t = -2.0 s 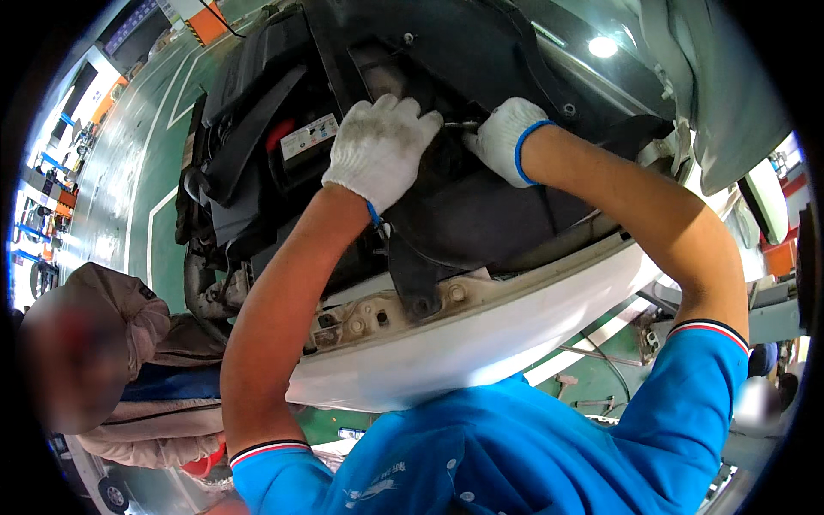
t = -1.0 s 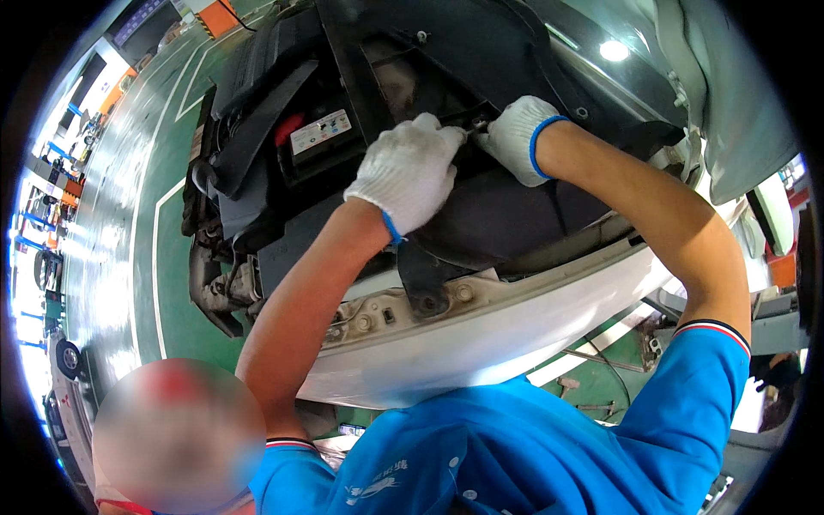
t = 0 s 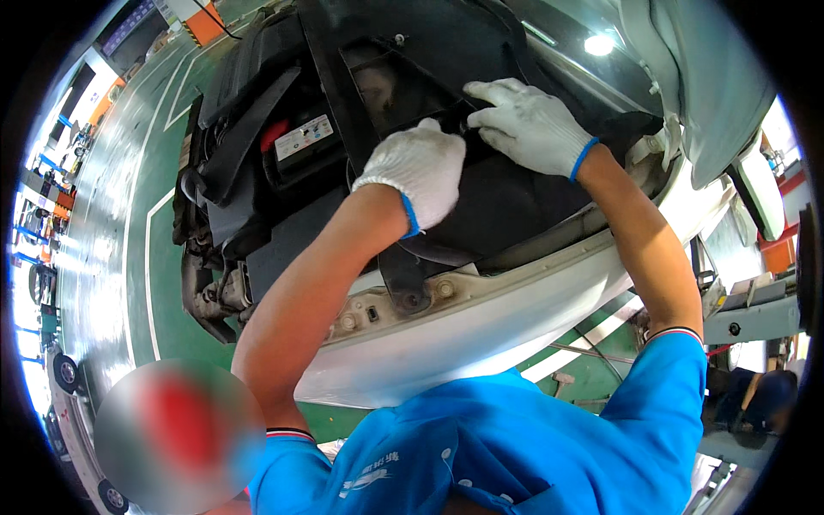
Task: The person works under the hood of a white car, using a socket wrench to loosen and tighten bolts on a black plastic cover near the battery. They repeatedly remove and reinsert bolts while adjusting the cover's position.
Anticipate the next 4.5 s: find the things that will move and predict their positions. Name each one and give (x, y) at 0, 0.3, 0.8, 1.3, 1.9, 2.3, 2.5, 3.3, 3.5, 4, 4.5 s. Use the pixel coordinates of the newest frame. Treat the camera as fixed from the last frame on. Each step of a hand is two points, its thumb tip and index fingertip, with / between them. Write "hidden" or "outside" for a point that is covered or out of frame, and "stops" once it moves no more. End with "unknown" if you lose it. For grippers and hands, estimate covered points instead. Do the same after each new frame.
metal socket wrench: (461, 131) (450, 127) (460, 131) (452, 130) (459, 133) (465, 135) (446, 126) (453, 116) (458, 119) (454, 124) (460, 133)
left hand: (438, 168)/(446, 150) (407, 144)/(430, 128) (442, 166)/(441, 145) (420, 155)/(432, 134) (446, 166)/(444, 149) (471, 174)/(463, 159) (403, 147)/(425, 134) (428, 140)/(431, 129) (444, 149)/(432, 139) (442, 163)/(436, 134) (459, 163)/(447, 136)
right hand: (488, 130)/(477, 117) (490, 130)/(477, 118) (489, 131)/(474, 122) (491, 130)/(473, 120) (488, 128)/(475, 120) (489, 127)/(477, 120) (489, 129)/(475, 118) (486, 120)/(464, 99) (488, 126)/(467, 101) (486, 125)/(474, 112) (476, 118)/(478, 113)

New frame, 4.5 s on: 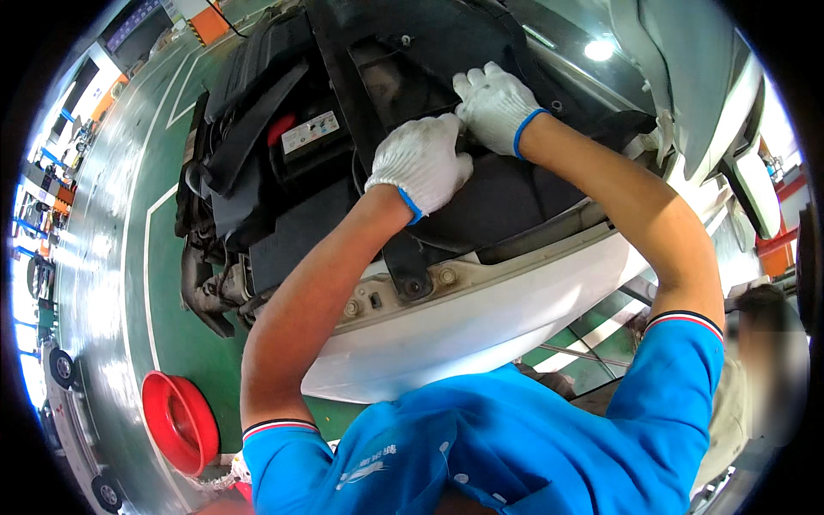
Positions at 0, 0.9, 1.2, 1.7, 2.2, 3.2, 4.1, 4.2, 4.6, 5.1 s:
left hand: (460, 158)/(449, 133) (452, 157)/(448, 142) (452, 160)/(448, 143) (418, 138)/(421, 130) (461, 169)/(446, 146) (415, 143)/(417, 120) (440, 157)/(427, 134) (455, 161)/(435, 143) (410, 138)/(418, 122) (413, 135)/(414, 126)
right hand: (477, 117)/(478, 113) (479, 117)/(446, 94) (468, 121)/(447, 102) (461, 118)/(446, 101) (457, 120)/(442, 100) (456, 124)/(440, 105) (462, 127)/(443, 104) stops

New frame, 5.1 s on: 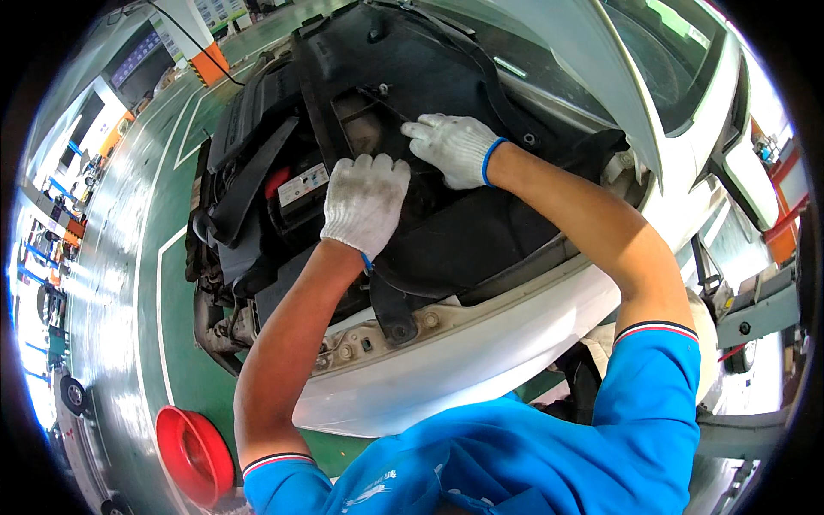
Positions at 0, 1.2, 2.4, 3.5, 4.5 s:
left hand: (394, 186)/(395, 176) (433, 216)/(429, 195) (394, 187)/(411, 170) (425, 205)/(425, 187) (397, 187)/(404, 179)

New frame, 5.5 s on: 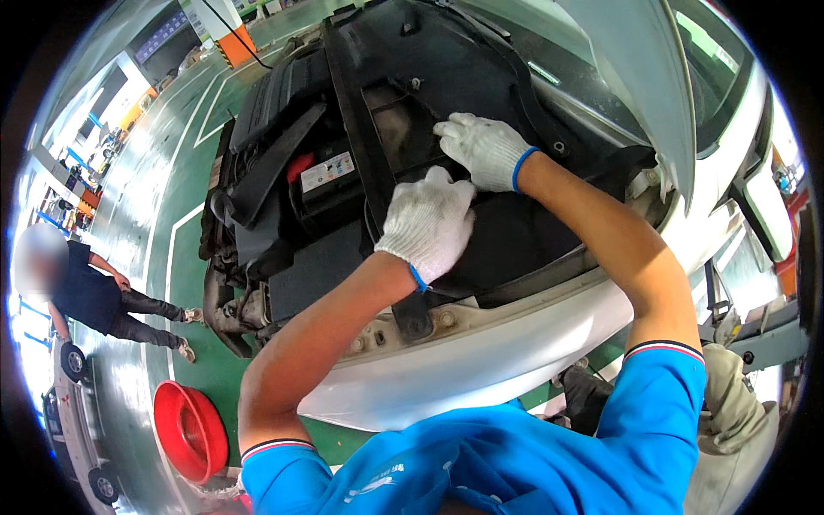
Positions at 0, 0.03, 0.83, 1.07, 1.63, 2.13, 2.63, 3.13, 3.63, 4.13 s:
left hand: (460, 212)/(458, 193) (452, 208)/(454, 191) (431, 191)/(438, 180) (407, 176)/(421, 165) (409, 177)/(418, 163) (412, 176)/(422, 164) (436, 183)/(435, 178) (438, 173)/(436, 171) (447, 197)/(452, 187) (438, 194)/(444, 173)
right hand: (465, 162)/(448, 144) (466, 162)/(448, 144) (469, 163)/(448, 143) (468, 168)/(444, 143) (471, 168)/(447, 141) (471, 163)/(449, 140) (477, 163)/(454, 140) (491, 162)/(461, 140) (473, 155)/(450, 131) (478, 157)/(451, 135)

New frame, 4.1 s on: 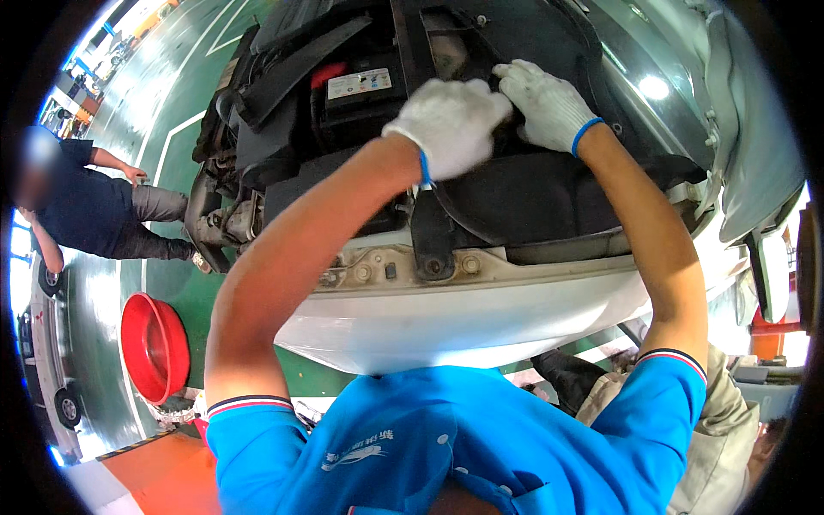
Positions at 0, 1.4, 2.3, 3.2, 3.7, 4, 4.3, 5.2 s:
left hand: (484, 133)/(495, 114) (493, 136)/(495, 121) (464, 118)/(478, 110) (464, 107)/(481, 98) (497, 145)/(491, 136) (466, 114)/(473, 106) (465, 106)/(478, 100) (441, 95)/(460, 76)
right hand: (525, 112)/(504, 83) (523, 113)/(505, 80) (521, 117)/(501, 81) (535, 118)/(507, 84) (533, 117)/(504, 89) (529, 118)/(498, 84) (527, 115)/(500, 82) (483, 91)/(471, 80)

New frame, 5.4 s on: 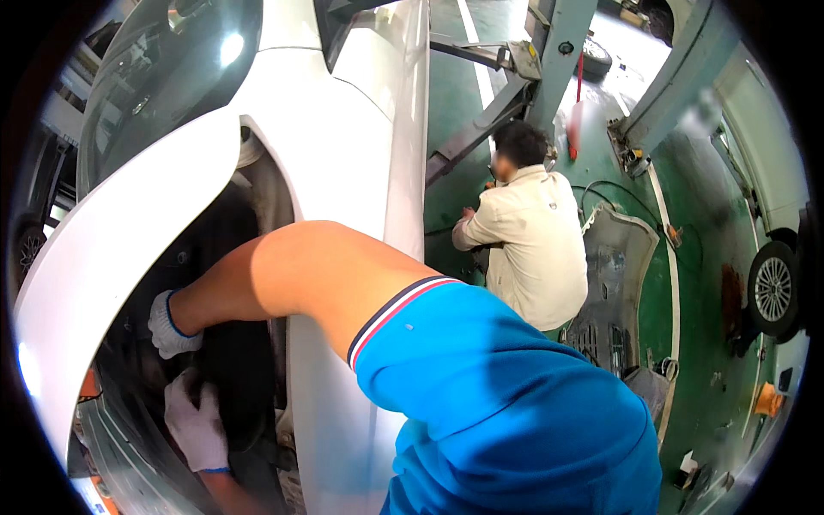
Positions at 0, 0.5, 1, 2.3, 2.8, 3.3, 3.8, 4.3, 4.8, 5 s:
left hand: (198, 391)/(185, 377) (192, 394)/(180, 378) (186, 403)/(174, 388) (199, 376)/(187, 365) (188, 377)/(173, 364) (216, 367)/(204, 362) (193, 378)/(185, 377) (190, 382)/(181, 380) (220, 362)/(207, 366) (205, 377)/(194, 376)
right hand: (185, 345)/(177, 346) (186, 344)/(176, 345) (184, 353)/(179, 355) (198, 317)/(181, 327) (200, 314)/(177, 329) (202, 313)/(178, 327) (205, 313)/(177, 326) (202, 316)/(179, 329) (200, 314)/(174, 330) (200, 308)/(172, 330)

